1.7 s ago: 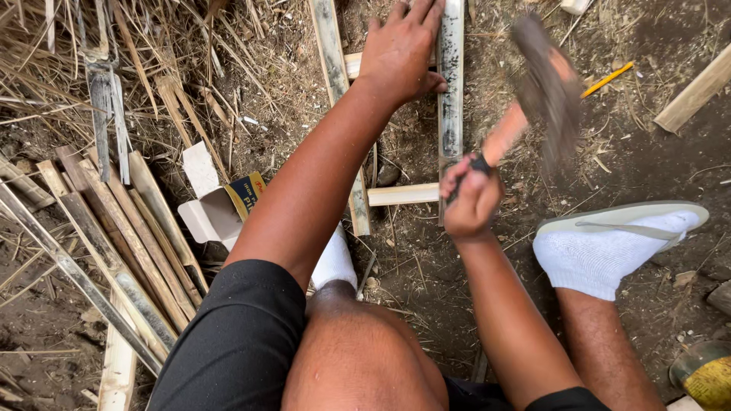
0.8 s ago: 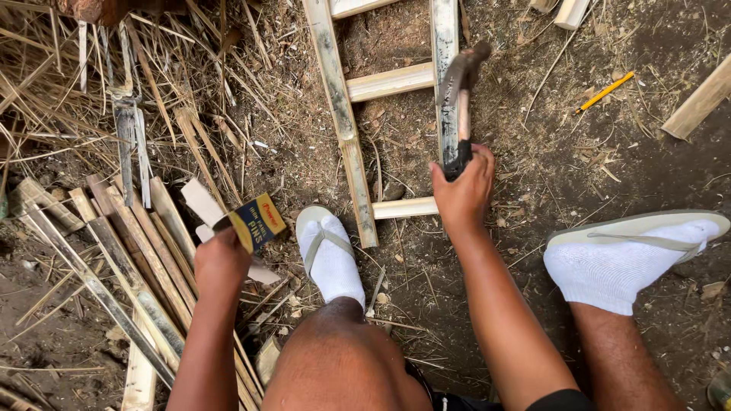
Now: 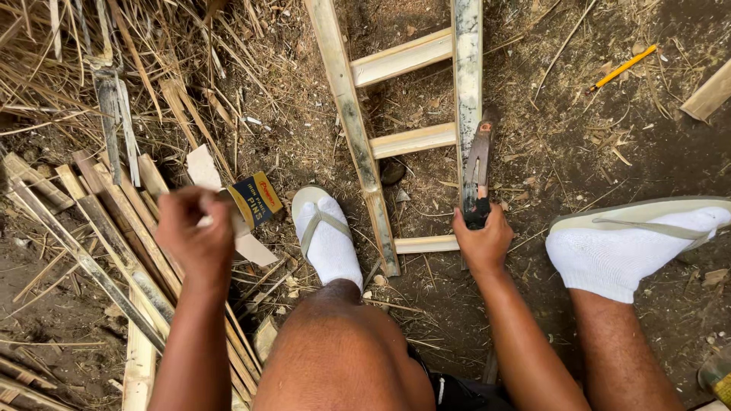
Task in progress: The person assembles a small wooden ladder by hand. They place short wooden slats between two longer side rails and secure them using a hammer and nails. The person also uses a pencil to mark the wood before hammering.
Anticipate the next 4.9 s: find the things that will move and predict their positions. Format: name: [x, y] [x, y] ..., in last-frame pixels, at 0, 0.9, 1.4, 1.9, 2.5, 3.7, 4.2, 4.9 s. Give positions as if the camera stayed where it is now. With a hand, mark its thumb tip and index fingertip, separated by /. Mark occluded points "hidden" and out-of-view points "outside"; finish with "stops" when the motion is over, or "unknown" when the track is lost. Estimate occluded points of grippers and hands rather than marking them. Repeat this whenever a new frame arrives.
claw hammer with orange handle: [480, 177] [476, 179] [471, 170] [482, 159] [498, 145] [480, 105] [473, 92] [480, 111]
small bamboo ladder: [413, 140] [407, 143] [399, 144] [408, 135] [411, 131] [396, 136] stops
left hand: [211, 185]/[209, 190] [429, 28]/[429, 27] [277, 65]/[275, 57] [415, 34]/[423, 14] [449, 40]/[450, 35] [441, 42]/[438, 29] [436, 44]/[437, 32] outside/[402, 5]
right hand: [457, 209]/[477, 208] [455, 211]/[475, 208] [454, 208]/[472, 203] [458, 203]/[478, 201] [484, 186]/[490, 187] [464, 159]/[467, 158] [464, 151]/[468, 158] [449, 157]/[466, 165]

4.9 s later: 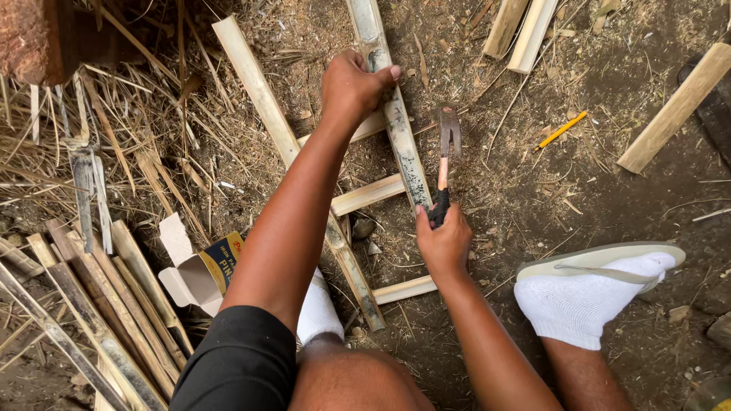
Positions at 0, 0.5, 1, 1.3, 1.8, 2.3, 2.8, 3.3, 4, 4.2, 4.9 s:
claw hammer with orange handle: [443, 168] [457, 171] [525, 217] [448, 163] [466, 199] [424, 161] [462, 191] [533, 135] [521, 200] [528, 217] [426, 186]
small bamboo ladder: [368, 194] [371, 199] [370, 195] [371, 194] [371, 196] [366, 198] [370, 198] [426, 117] [430, 188] [432, 192] [427, 187]
left hand: [398, 73]/[368, 83] [398, 73]/[371, 76] [396, 70]/[375, 72] [398, 70]/[376, 73] [399, 73]/[374, 73] [397, 79]/[379, 80] [210, 235]/[205, 234] [214, 285]/[206, 282] [192, 303]/[190, 297] [246, 242]/[248, 231] [378, 121]/[374, 112]
right hand: [419, 209]/[435, 215] [439, 219]/[436, 222] [454, 243]/[446, 238] [432, 216]/[429, 219] [434, 220]/[436, 210] [431, 205]/[440, 211] [424, 233]/[438, 235] [471, 178]/[487, 179] [475, 237]/[484, 242] [492, 243]/[498, 248] [415, 236]/[413, 235]

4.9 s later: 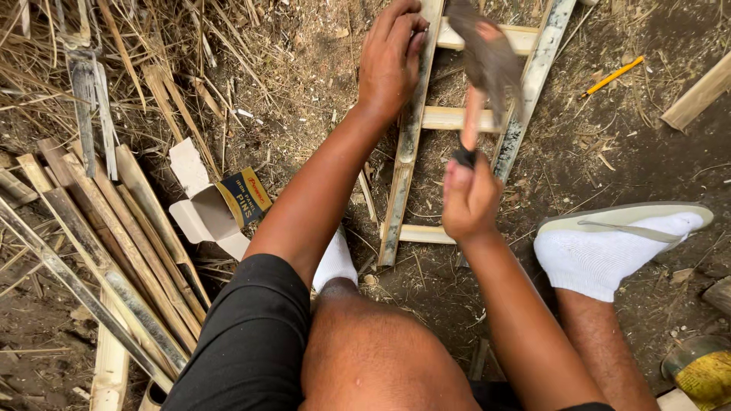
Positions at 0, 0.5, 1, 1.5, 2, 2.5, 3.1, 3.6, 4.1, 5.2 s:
claw hammer with orange handle: [474, 108] [539, 168] [520, 158] [445, 93] [450, 108] [500, 181] [491, 177] [491, 175] [492, 171] [485, 70]
small bamboo ladder: [461, 120] [462, 119] [463, 119] [464, 121] [462, 120] [417, 76] [405, 119] [405, 119] [405, 119] [406, 113]
left hand: [420, 35]/[418, 22] [422, 63]/[406, 77] [424, 64]/[407, 82] [424, 68]/[407, 85] [420, 66]/[410, 79] [354, 31]/[356, 43] [223, 204]/[220, 205] [225, 228]/[217, 220] [334, 152]/[332, 138] [469, 60]/outside
right hand: [459, 162]/[450, 166] [481, 206]/[467, 182] [462, 172]/[454, 156] [452, 144]/[452, 150] [456, 150]/[455, 146] [486, 220]/[471, 228] [480, 215]/[466, 221] [480, 213]/[465, 218] [481, 213]/[465, 218] [476, 130]/[453, 149]

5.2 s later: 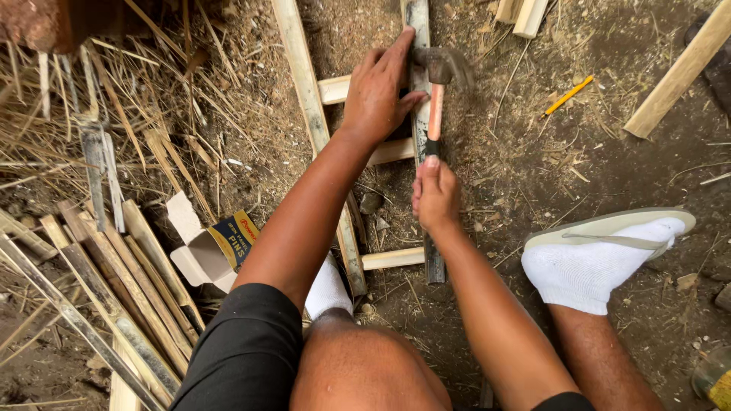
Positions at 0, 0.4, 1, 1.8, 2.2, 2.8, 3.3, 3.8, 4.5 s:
claw hammer with orange handle: [436, 108] [438, 111] [436, 120] [456, 163] [462, 102] [433, 82] [475, 140] [467, 129] [445, 109]
small bamboo ladder: [378, 153] [379, 156] [378, 155] [381, 160] [377, 107] [352, 90] [352, 89] [356, 83] [355, 82]
open blue and yellow box of pins: [224, 244] [224, 244] [224, 244] [224, 244] [237, 251] [222, 258] [226, 250] stops
left hand: [426, 101]/[406, 26] [422, 103]/[404, 31] [421, 104]/[406, 30] [195, 260]/[191, 259] [227, 268]/[226, 261] [215, 273]/[206, 269] [325, 137]/[330, 124] [415, 74]/[412, 58] [431, 98]/[403, 34]
right hand: [437, 162]/[421, 181] [442, 166]/[424, 184] [439, 176]/[430, 190] [426, 206]/[447, 203] [421, 171]/[441, 170] [404, 149]/[421, 153] [447, 189]/[450, 194] [452, 184]/[445, 190] [445, 166]/[446, 172]

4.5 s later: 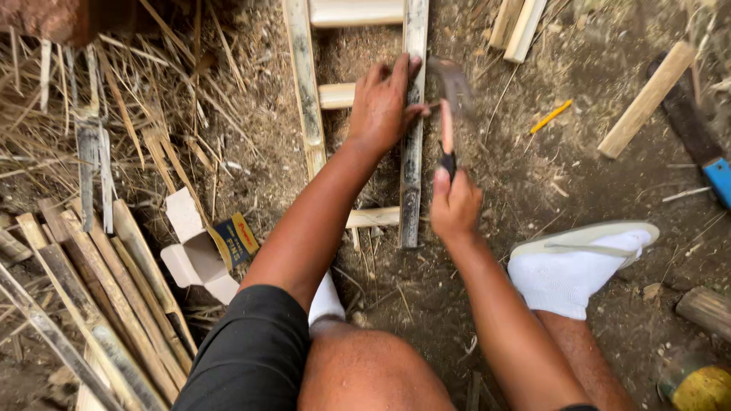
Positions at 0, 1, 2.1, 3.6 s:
claw hammer with orange handle: [447, 123] [453, 135] [494, 162] [411, 129]
small bamboo ladder: [361, 94] [368, 100] [425, 99] [429, 88]
left hand: [433, 113]/[410, 52] [322, 175]/[303, 149] [204, 265]/[189, 265] [376, 113]/[365, 119]
right hand: [445, 177]/[445, 183] [416, 178]/[440, 181] [464, 197]/[472, 197] [411, 182]/[409, 189]

